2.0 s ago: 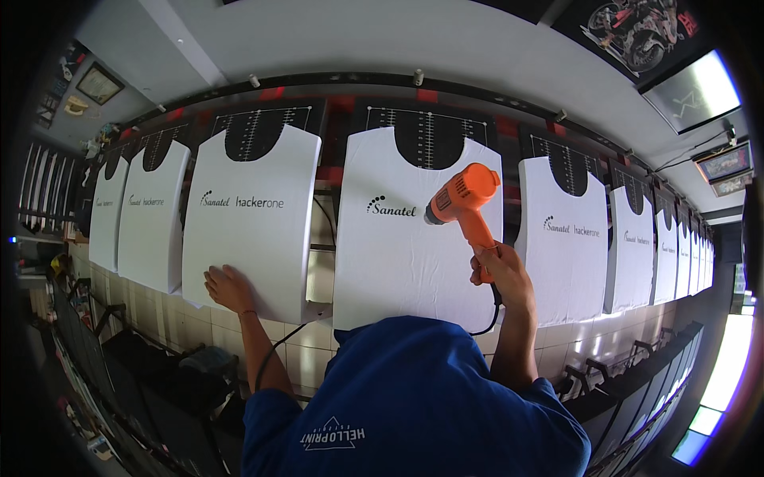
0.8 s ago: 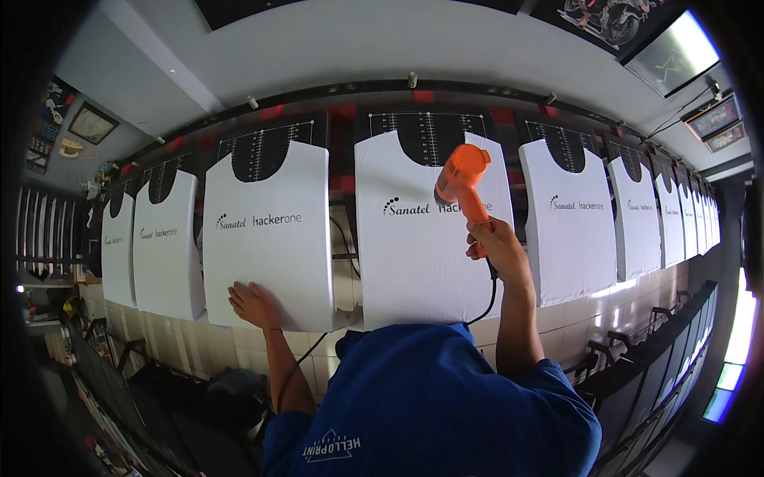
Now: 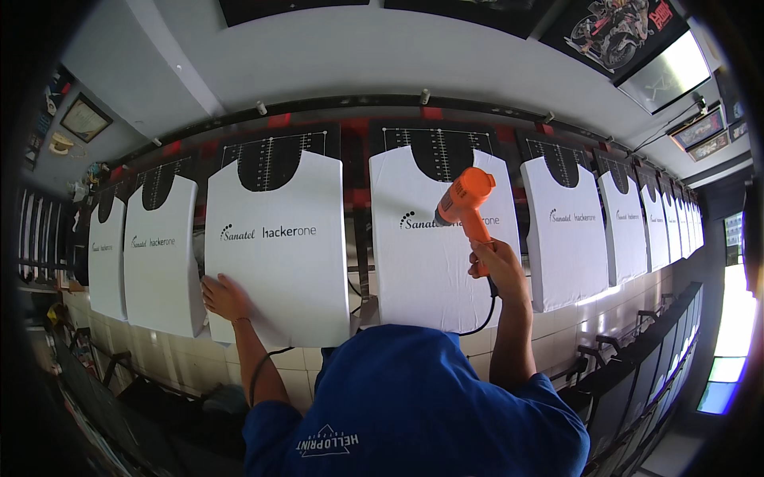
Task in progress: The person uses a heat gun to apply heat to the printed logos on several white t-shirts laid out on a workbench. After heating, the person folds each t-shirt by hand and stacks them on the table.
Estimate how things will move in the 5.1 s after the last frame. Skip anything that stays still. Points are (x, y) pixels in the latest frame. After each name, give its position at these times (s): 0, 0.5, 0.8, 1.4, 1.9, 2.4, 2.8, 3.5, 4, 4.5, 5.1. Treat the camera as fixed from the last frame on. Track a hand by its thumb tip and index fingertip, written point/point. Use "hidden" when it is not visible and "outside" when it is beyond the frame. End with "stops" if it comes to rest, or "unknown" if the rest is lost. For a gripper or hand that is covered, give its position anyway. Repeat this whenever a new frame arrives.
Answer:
orange heat gun: (466, 203) (468, 211) (464, 210) (455, 208) (449, 207) (439, 207) (433, 206) (425, 204) (419, 209) (427, 199) (433, 196)
right hand: (475, 241)/(472, 252) (478, 249)/(476, 257) (471, 250)/(469, 258) (466, 248)/(463, 256) (455, 250)/(454, 257) (452, 250)/(451, 256) (445, 251)/(444, 255) (440, 249)/(438, 252) (440, 251)/(438, 255) (440, 243)/(439, 247) (446, 236)/(445, 243)

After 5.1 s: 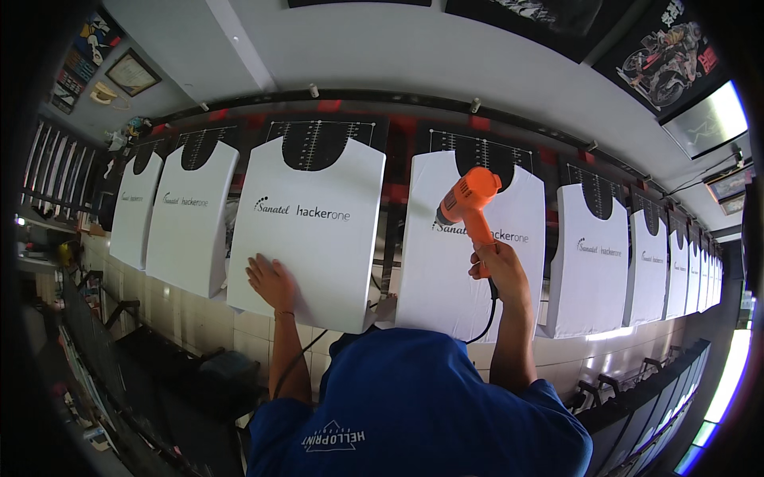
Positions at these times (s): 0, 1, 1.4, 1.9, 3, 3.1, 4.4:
orange heat gun: (470, 203) (313, 191) (340, 198) (341, 202) (333, 201) (332, 201) (309, 198)
left hand: (276, 262)/(257, 256) (289, 308)/(296, 291) (211, 238)/(211, 230) (176, 247)/(169, 246) stops
right hand: (476, 243)/(474, 251) (309, 231)/(316, 241) (331, 238)/(339, 250) (337, 244)/(342, 254) (325, 243)/(331, 249) (323, 243)/(330, 247) (304, 241)/(312, 246)

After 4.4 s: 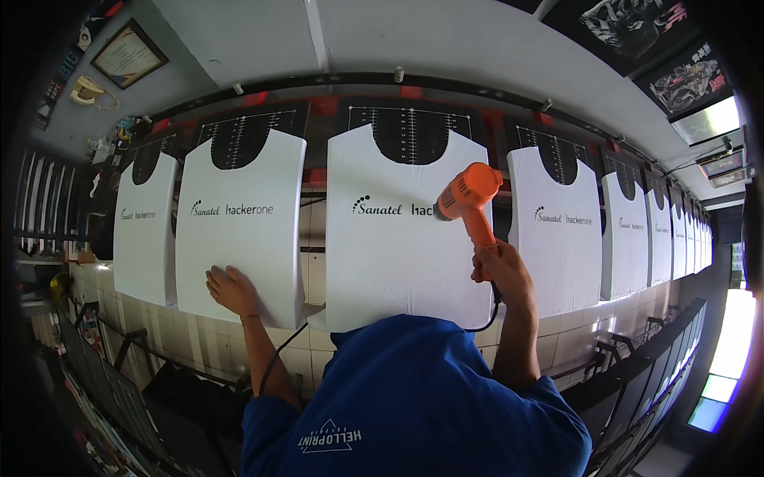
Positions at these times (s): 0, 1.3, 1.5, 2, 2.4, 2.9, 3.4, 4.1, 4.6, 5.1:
orange heat gun: (470, 199) (456, 198) (452, 195) (436, 193) (433, 184) (422, 196) (417, 192) (405, 191) (398, 190) (380, 193)
right hand: (479, 246)/(474, 250) (457, 244)/(453, 254) (447, 242)/(445, 250) (437, 239)/(437, 249) (436, 226)/(436, 239) (432, 243)/(430, 249) (423, 239)/(425, 249) (410, 238)/(411, 244) (404, 238)/(406, 249) (395, 241)/(397, 247)

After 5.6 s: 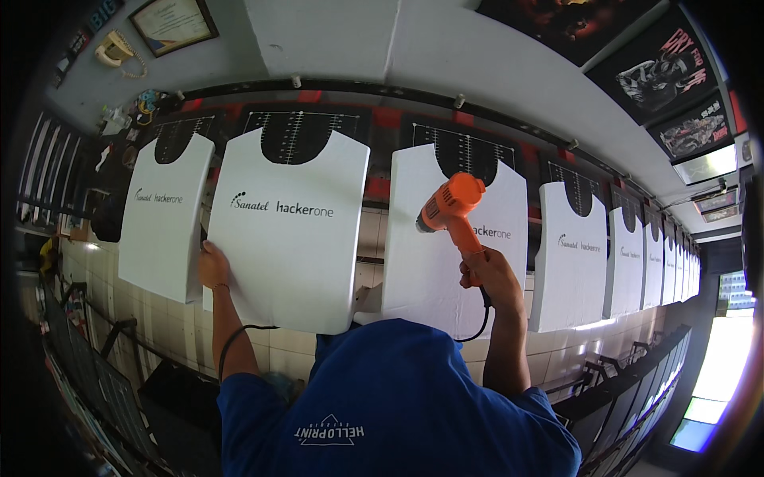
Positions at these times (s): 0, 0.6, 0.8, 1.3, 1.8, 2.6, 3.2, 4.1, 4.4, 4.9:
orange heat gun: (452, 209) (444, 206) (442, 208) (450, 199) (461, 197) (325, 211) (329, 193) (333, 198) (323, 197) (317, 197)
left hand: (207, 242)/(210, 252) (208, 242)/(211, 252) (209, 243)/(211, 254) (214, 246)/(204, 251) (251, 246)/(230, 244) (269, 273)/(257, 249) (252, 249)/(239, 224) (147, 254)/(136, 256) (140, 261)/(131, 267) (140, 262)/(132, 267)
right hand: (467, 252)/(462, 259) (454, 251)/(452, 257) (452, 256)/(450, 259) (462, 240)/(460, 249) (466, 239)/(463, 248) (338, 256)/(336, 261) (320, 237)/(328, 246) (323, 244)/(331, 255) (318, 242)/(326, 252) (313, 242)/(321, 250)

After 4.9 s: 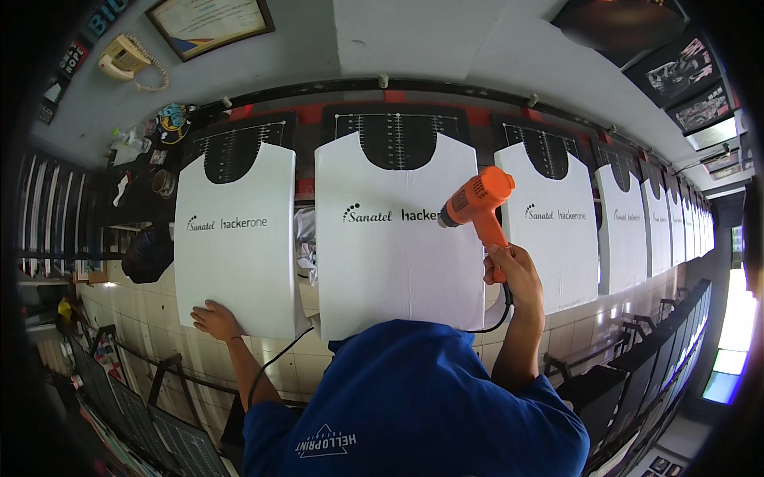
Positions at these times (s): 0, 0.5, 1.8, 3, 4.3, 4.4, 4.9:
orange heat gun: (480, 204) (475, 200) (453, 199) (436, 201) (406, 200) (403, 200) (398, 199)
right hand: (491, 247)/(487, 253) (482, 243)/(479, 250) (466, 244)/(463, 248) (452, 248)/(449, 249) (411, 244)/(410, 252) (405, 246)/(404, 253) (401, 242)/(402, 252)

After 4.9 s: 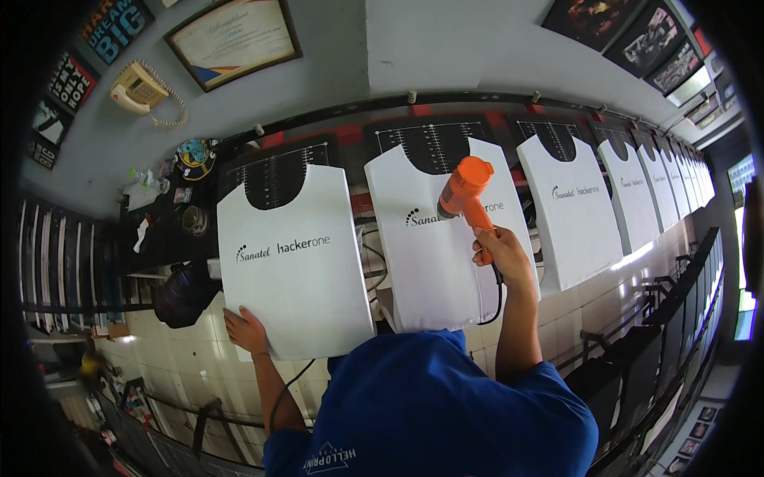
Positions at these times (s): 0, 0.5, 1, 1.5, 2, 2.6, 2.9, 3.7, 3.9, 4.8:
orange heat gun: (466, 193) (463, 198) (452, 198) (442, 201) (433, 202) (424, 195) (418, 201) (425, 190) (429, 188) (418, 207)
left hand: (242, 308)/(226, 311) (228, 302)/(233, 313) (228, 303)/(233, 313) (229, 303)/(234, 313) (230, 303)/(234, 314) (231, 303)/(234, 314) (231, 303)/(234, 313) (231, 303)/(233, 314) (231, 303)/(234, 314) (236, 308)/(230, 314)
right hand: (477, 228)/(475, 239) (479, 233)/(478, 244) (466, 234)/(465, 243) (457, 239)/(455, 245) (450, 240)/(451, 246) (440, 235)/(442, 242) (438, 244)/(439, 247) (440, 227)/(442, 237) (441, 226)/(444, 235) (438, 244)/(437, 251)

